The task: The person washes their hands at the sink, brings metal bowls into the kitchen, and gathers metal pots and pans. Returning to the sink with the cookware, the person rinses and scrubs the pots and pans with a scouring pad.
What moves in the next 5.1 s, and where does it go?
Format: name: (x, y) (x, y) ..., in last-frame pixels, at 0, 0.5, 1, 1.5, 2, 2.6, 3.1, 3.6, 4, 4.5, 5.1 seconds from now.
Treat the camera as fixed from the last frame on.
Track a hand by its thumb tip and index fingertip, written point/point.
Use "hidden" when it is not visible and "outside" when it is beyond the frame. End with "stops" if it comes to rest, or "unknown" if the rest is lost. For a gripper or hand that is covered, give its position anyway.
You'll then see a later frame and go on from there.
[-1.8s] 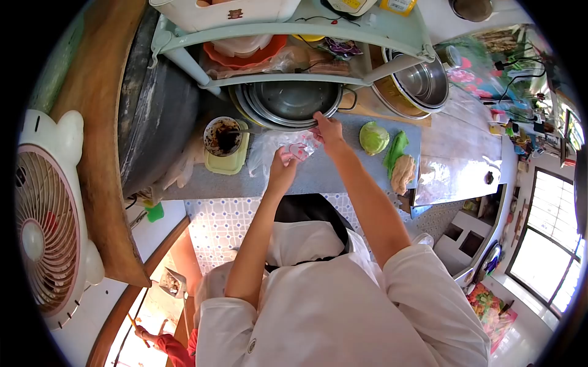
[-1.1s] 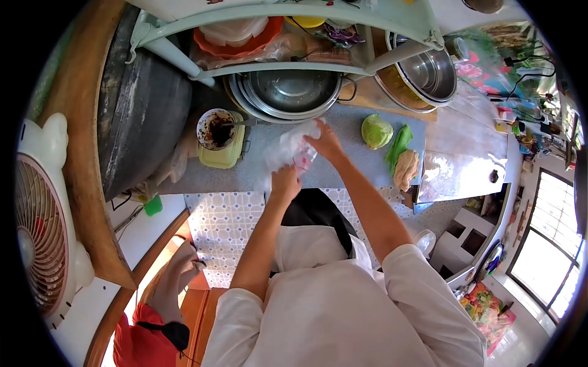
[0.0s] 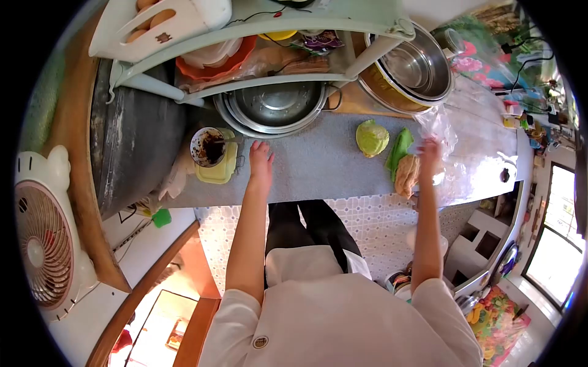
left hand: (261, 143)/(260, 138) (264, 142)/(262, 140) (252, 168)/(239, 156) (243, 167)/(239, 158) (258, 158)/(256, 152) (252, 126)/(249, 121) (254, 125)/(248, 120) (253, 125)/(243, 120) (273, 148)/(265, 137) (274, 130)/(260, 119) (274, 144)/(269, 140)
right hand: (423, 142)/(427, 140) (307, 116)/(307, 115) (302, 119)/(304, 116) (304, 120)/(304, 116) (309, 114)/(309, 109) (319, 104)/(316, 104) (319, 100)/(318, 96) (313, 106)/(316, 97) (313, 115)/(311, 114) (300, 103)/(297, 105) (309, 114)/(307, 112)

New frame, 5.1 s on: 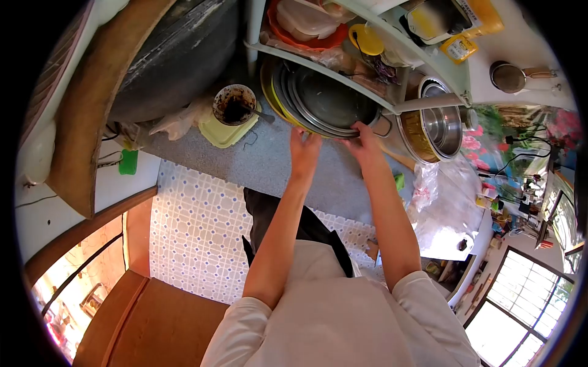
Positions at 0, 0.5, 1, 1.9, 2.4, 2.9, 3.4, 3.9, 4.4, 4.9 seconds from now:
shallow steel dish: (334, 99) (342, 125) (346, 190) (337, 228) (342, 233) (347, 237) (345, 236) (349, 253) (357, 271) (357, 239)
two-handled steel pan: (333, 104) (340, 129) (344, 192) (334, 229) (339, 233) (344, 237) (342, 236) (346, 253) (354, 271) (355, 239)
nested steel basins with green colander: (323, 103) (331, 127) (339, 186) (330, 220) (335, 224) (339, 228) (337, 227) (341, 243) (351, 261) (348, 230)
yellow tray with red pattern: (270, 87) (270, 87) (270, 87) (320, 91) (316, 101) (317, 101) (317, 107) (323, 138) (322, 186) (292, 186)
left hand: (319, 132)/(311, 127) (328, 185)/(319, 166) (317, 242)/(320, 229) (301, 117)/(303, 112) (298, 129)/(300, 126) (297, 133)/(298, 130) (300, 138)/(302, 135) (299, 177)/(299, 167) (291, 224)/(292, 211) (272, 224)/(274, 217)
right hand: (352, 124)/(349, 122) (363, 161)/(361, 158) (357, 225)/(354, 220) (340, 261)/(342, 256) (344, 264)/(344, 259) (349, 267)/(349, 261) (348, 267)/(347, 262) (351, 282)/(351, 276) (358, 297)/(360, 289) (368, 271)/(370, 262)

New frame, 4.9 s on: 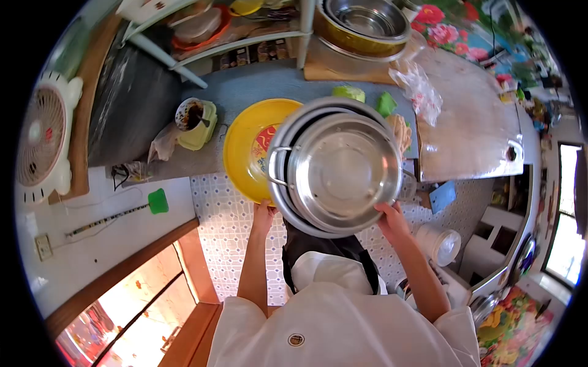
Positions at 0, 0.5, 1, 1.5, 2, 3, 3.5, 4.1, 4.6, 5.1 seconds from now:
shallow steel dish: (345, 172) (282, 150) (285, 157) (289, 165) (286, 162) (219, 261) (191, 343) (144, 341) (155, 342) (158, 331)
two-handled steel pan: (343, 173) (282, 152) (286, 159) (288, 167) (286, 164) (220, 263) (192, 343) (144, 341) (156, 342) (159, 331)
nested steel basins with green colander: (333, 167) (274, 150) (278, 155) (281, 163) (279, 161) (220, 267) (195, 345) (147, 343) (159, 343) (161, 331)
yellow tray with red pattern: (262, 151) (280, 202) (273, 106) (279, 113) (279, 113) (172, 252) (163, 330) (130, 332) hidden hidden
left hand: (266, 196)/(268, 190) (268, 196)/(273, 191) (263, 194)/(270, 189) (220, 187)/(226, 181) (222, 149)/(234, 147) (209, 307)/(208, 291) outside/(204, 362) (167, 365)/(162, 358) (173, 364)/(169, 357) (166, 350)/(164, 342)
right hand: (376, 205)/(379, 195) (313, 170)/(312, 164) (335, 174)/(333, 168) (324, 170)/(323, 165) (318, 166)/(318, 160) (227, 233)/(224, 222) (174, 322)/(177, 317) (131, 328)/(132, 324) (143, 327)/(145, 326) (150, 317)/(152, 312)

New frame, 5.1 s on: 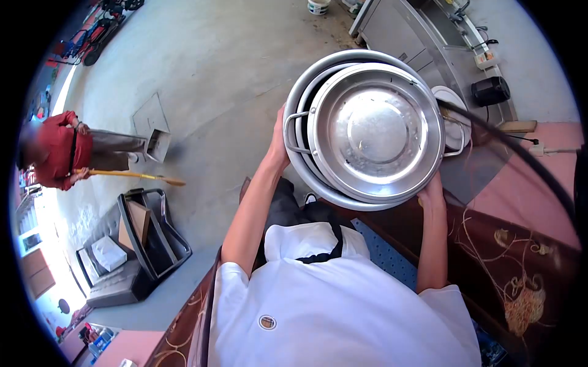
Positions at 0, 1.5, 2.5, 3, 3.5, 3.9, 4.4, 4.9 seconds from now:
shallow steel dish: (377, 131) outside (474, 37) (481, 46) (481, 48) (481, 48) (484, 47) (490, 42)
two-handled steel pan: (375, 134) outside (470, 38) (478, 47) (483, 45) (485, 41) (487, 42) (491, 39)
nested steel basins with green colander: (364, 130) outside (473, 34) (480, 43) (485, 39) stops
yellow tray with red pattern: hidden outside (489, 63) (482, 42) (473, 22) stops
left hand: (285, 102)/(308, 104) outside (465, 14)/(467, 22) (483, 28)/(481, 35) (462, 5)/(461, 10) outside/(464, 2) (486, 25)/(484, 24) (487, 21)/(485, 19)
right hand: (427, 151)/(418, 145) outside (478, 52)/(481, 57) (477, 55)/(477, 61) (498, 61)/(494, 58) (498, 58)/(494, 54) (498, 64)/(494, 62) (504, 59)/(501, 57)

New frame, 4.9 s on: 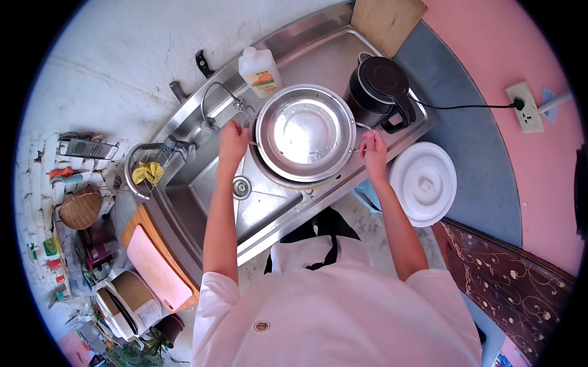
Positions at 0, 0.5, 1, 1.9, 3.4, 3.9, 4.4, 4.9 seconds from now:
shallow steel dish: (305, 132) (226, 214) (228, 202) (204, 204) (214, 205) (223, 197) (220, 199) (226, 195)
two-handled steel pan: (305, 135) (226, 216) (229, 203) (235, 197) (235, 197) (227, 198) (222, 200) (216, 201)
thin metal faucet lever: hidden hidden (202, 144) (197, 147) (190, 159) stops
left hand: (243, 130)/(237, 131) (184, 241)/(186, 244) (201, 228)/(200, 227) (187, 206)/(189, 201) (196, 208)/(200, 208) (220, 216)/(221, 218) (216, 217)/(218, 219) (214, 215)/(211, 217)
right hand: (369, 133)/(363, 138) (263, 184)/(266, 181) (253, 180)/(257, 174) (193, 156)/(188, 142) (183, 201)/(188, 201) (194, 192)/(201, 187) (192, 205)/(198, 200) (210, 212)/(215, 210)

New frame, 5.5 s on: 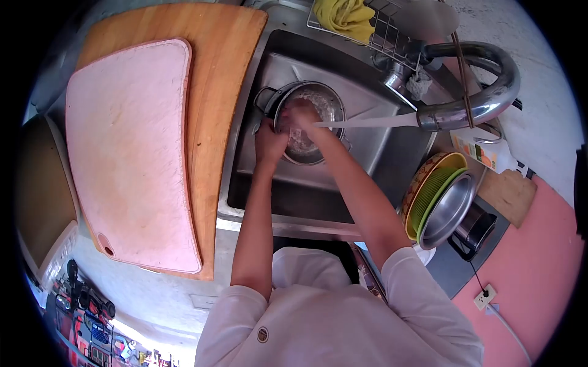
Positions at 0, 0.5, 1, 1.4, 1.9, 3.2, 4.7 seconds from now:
shallow steel dish: (310, 117) (341, 120) (290, 118) (306, 117) (362, 153) (371, 128) (379, 126)
two-handled steel pan: (301, 126) (301, 126) (301, 126) (301, 126) (301, 126) (296, 125) (313, 130)
left hand: (284, 124)/(274, 126) (298, 143)/(300, 141) (265, 141)/(257, 137) (283, 122)/(268, 114) (287, 128)/(269, 114) (266, 139)/(257, 139) (311, 131)/(301, 116)
right hand: (288, 105)/(284, 107) (351, 114)/(351, 118) (307, 90)/(304, 104) (328, 84)/(319, 95) (385, 146)/(379, 148) (339, 144)/(347, 136) (313, 136)/(317, 130)

